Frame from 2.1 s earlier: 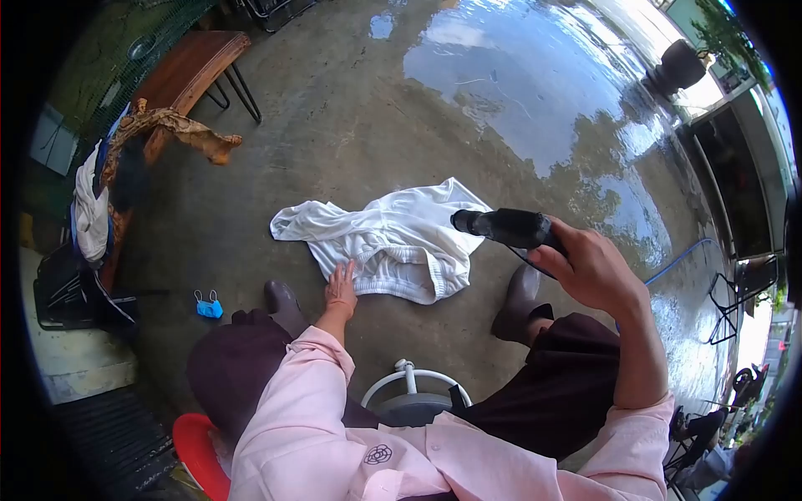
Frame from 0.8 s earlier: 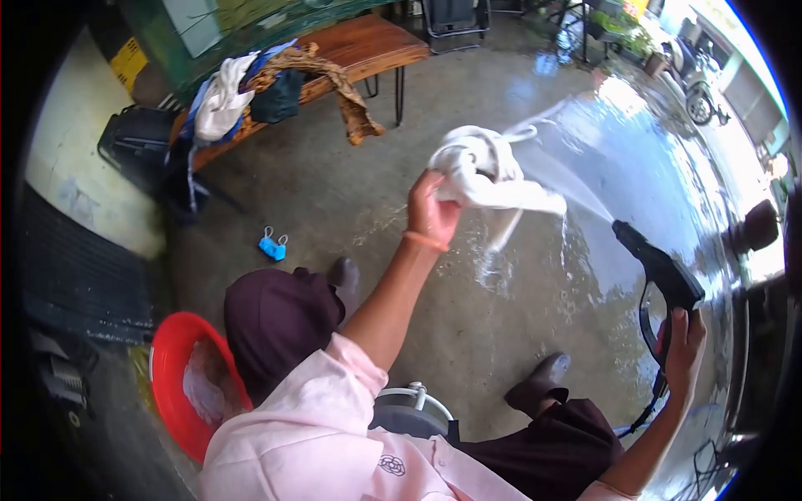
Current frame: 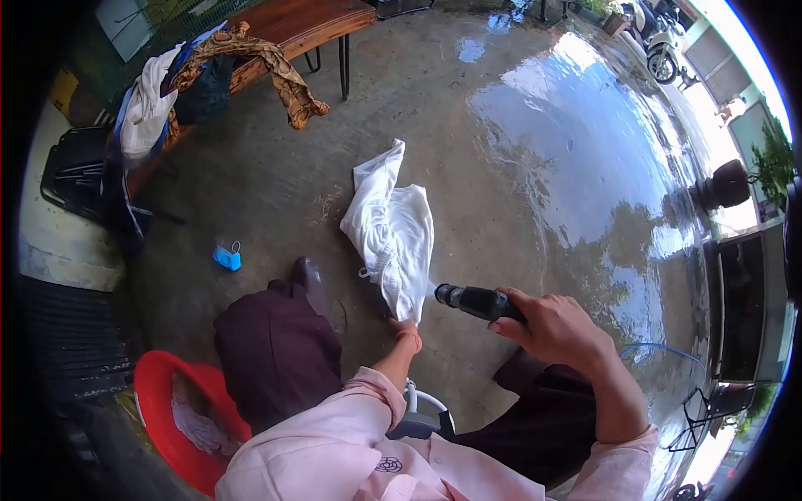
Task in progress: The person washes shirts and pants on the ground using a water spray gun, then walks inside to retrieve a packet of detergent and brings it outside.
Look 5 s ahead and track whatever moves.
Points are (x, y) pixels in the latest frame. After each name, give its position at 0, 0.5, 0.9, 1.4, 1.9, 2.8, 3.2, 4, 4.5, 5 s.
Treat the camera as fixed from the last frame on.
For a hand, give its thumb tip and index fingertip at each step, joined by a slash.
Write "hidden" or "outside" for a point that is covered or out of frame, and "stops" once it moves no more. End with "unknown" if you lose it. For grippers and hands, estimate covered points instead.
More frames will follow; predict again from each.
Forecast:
white shorts: (392, 234) (388, 230) (385, 227) (403, 258) (364, 98) (172, 82) stops
black water spray gun: (481, 303) (504, 260) (539, 268) (518, 281) (560, 245) (464, 284) (476, 352) (470, 361) stops
khaki pants: (203, 386) (203, 386) (203, 386) (203, 386) (203, 386) (203, 386) (203, 386) (143, 409) (68, 296) outside
left hand: (406, 321)/(397, 319) (397, 281)/(368, 258) (379, 270)/(380, 260) (399, 326)/(407, 314) (308, 24)/(304, 27) (224, 470)/(227, 469) (202, 416)/(190, 416) (108, 417)/(106, 406) unknown
right hand: (496, 324)/(505, 293) (517, 288)/(525, 264) (554, 299)/(557, 280) (539, 313)/(548, 297) (581, 264)/(586, 275) (479, 311)/(480, 292) (477, 372)/(472, 340) (500, 320)/(494, 293) (532, 303)/(533, 265) (488, 100)/(477, 90)

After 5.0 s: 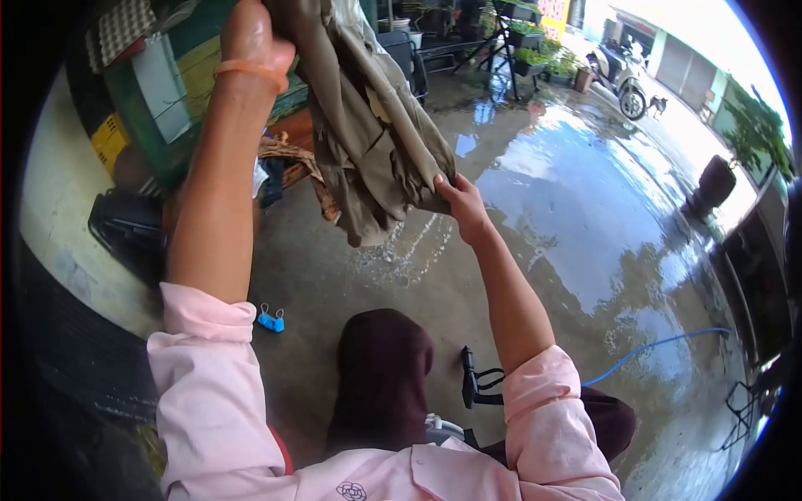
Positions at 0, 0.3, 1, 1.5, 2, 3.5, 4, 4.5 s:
khaki pants: (366, 125) (468, 234) (475, 285) (501, 196) (476, 255) (520, 151) (499, 189) (472, 268)
left hand: outside (360, 228)/(365, 228) (430, 318)/(430, 309) (426, 110)/(428, 100) (400, 210)/(406, 213) (430, 41)/(444, 35) (385, 186)/(390, 172) (380, 283)/(389, 261)
right hand: (437, 178)/(435, 175) (573, 245)/(574, 238) (517, 344)/(520, 334) (598, 179)/(596, 171) (574, 273)/(572, 267) (645, 129)/(637, 113) (592, 254)/(595, 229) (483, 407)/(485, 389)

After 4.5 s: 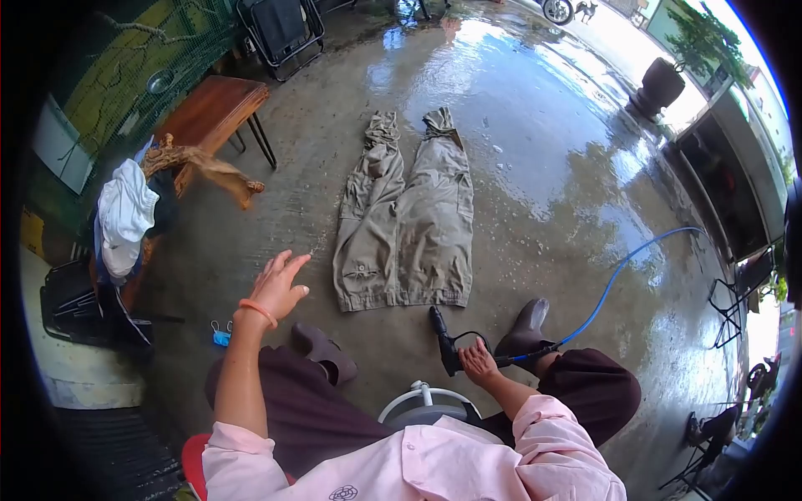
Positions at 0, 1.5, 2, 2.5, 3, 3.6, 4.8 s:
black water spray gun: (450, 347) (527, 278) (538, 205) (500, 251) (472, 268) (452, 261) (415, 238)
left hand: (301, 290)/(303, 257) (344, 290)/(350, 264) (350, 287)/(359, 258) stops
right hand: (466, 366)/(462, 347) (545, 291)/(543, 273) (549, 219)/(554, 209) (516, 258)/(520, 251) (494, 289)/(492, 256) (471, 275)/(471, 246) (437, 266)/(433, 229)

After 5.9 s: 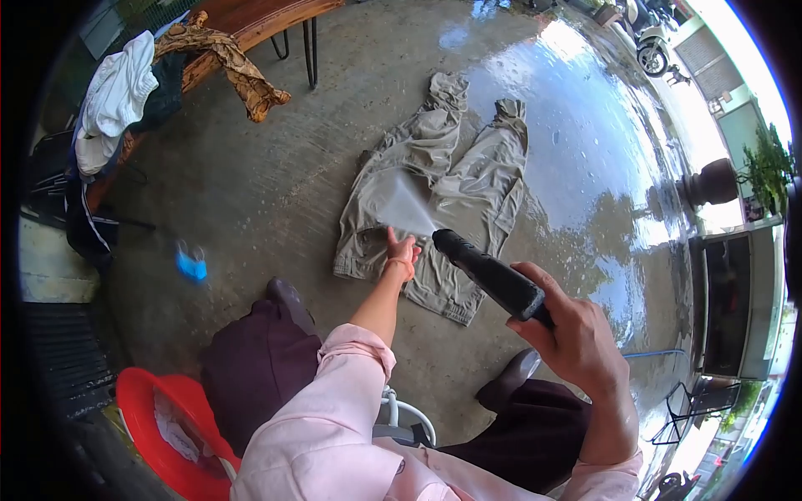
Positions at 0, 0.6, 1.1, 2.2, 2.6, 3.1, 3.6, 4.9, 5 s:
black water spray gun: (493, 276) (467, 307) (504, 274) (558, 317) (599, 287) (608, 279) (601, 294) (552, 337) (538, 351)
khaki pants: (435, 203) (435, 203) (435, 203) (435, 203) (435, 203) (447, 212) (471, 269) (516, 323) (516, 323)
left hand: (413, 239)/(389, 230) (408, 290)/(407, 270) (393, 292)/(402, 272) (438, 296)/(450, 279) (451, 327)/(470, 307) (460, 325)/(465, 325) (477, 377)/(491, 360) (411, 347)/(416, 321) (408, 348)/(416, 324)
right hand: (513, 326)/(525, 271) (489, 353)/(497, 298) (519, 320)/(535, 266) (568, 332)/(575, 326) (606, 309)/(612, 292) (609, 303)/(613, 288) (604, 321)/(612, 302) (557, 375)/(573, 335) (549, 379)/(561, 341)

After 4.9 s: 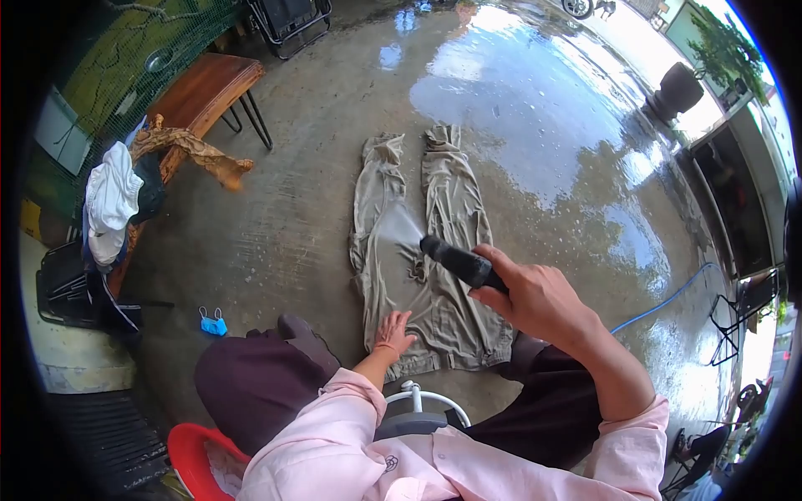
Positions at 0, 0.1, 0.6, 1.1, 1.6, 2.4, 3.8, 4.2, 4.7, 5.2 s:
black water spray gun: (460, 262) (462, 281) (443, 269) (425, 252) (426, 263) (432, 251) (446, 270) (411, 229) (411, 231) (389, 235)
khaki pants: (424, 263) (424, 263) (422, 247) (420, 264) (423, 250) (528, 252) (415, 243) (411, 250) (407, 252) (418, 249)
left hand: (412, 338)/(409, 313) (412, 341)/(411, 317) (453, 336)/(459, 332) (403, 313)/(405, 308) (429, 319)/(429, 315) (446, 313)/(446, 309) (336, 255)/(324, 251) (331, 257)/(329, 255) (360, 265)/(363, 258) (372, 286)/(368, 270)
right hand: (477, 293)/(487, 256) (480, 302)/(486, 268) (463, 300)/(468, 263) (444, 279)/(454, 245) (435, 283)/(443, 247) (439, 282)/(454, 255) (459, 287)/(468, 261) (429, 256)/(432, 219) (427, 255)/(435, 219) (404, 264)/(412, 228)

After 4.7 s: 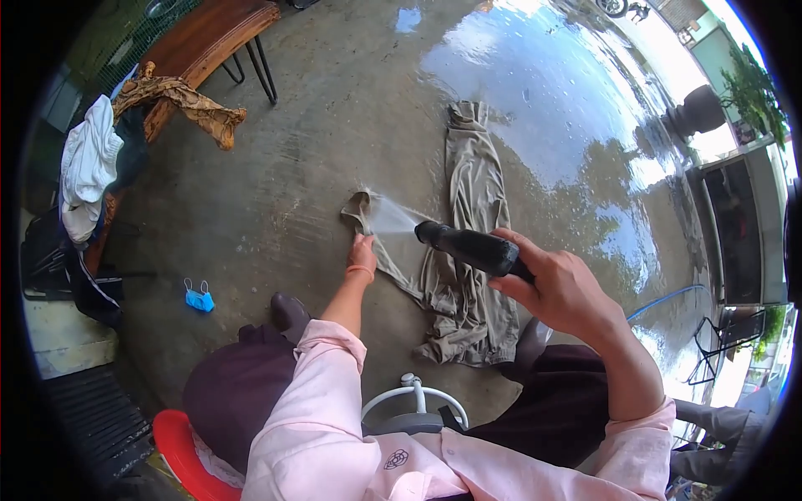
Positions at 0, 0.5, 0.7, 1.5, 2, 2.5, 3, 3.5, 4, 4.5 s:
black water spray gun: (474, 248) (447, 250) (451, 253) (591, 235) (578, 267) (534, 239) (539, 233) (542, 207) (546, 221) (602, 249)
khaki pants: (457, 266) (479, 271) (478, 274) (501, 286) (503, 286) (496, 282) (477, 270) (473, 247) (495, 271) (438, 241)
left hand: (368, 246)/(371, 238) (381, 271)/(376, 253) (381, 270)/(378, 253) (436, 322)/(439, 321) (442, 299)/(455, 291) (485, 326)/(490, 326) (394, 209)/(395, 205) (402, 186)/(398, 180) (429, 230)/(423, 220) (299, 24)/(287, 27)
right hand: (495, 283)/(503, 236) (465, 293)/(473, 242) (474, 287)/(482, 241) (601, 257)/(603, 250) (590, 302)/(595, 266) (548, 278)/(556, 243) (555, 260)/(564, 225) (556, 242)/(565, 206) (555, 256)/(564, 225) (610, 280)/(618, 253)

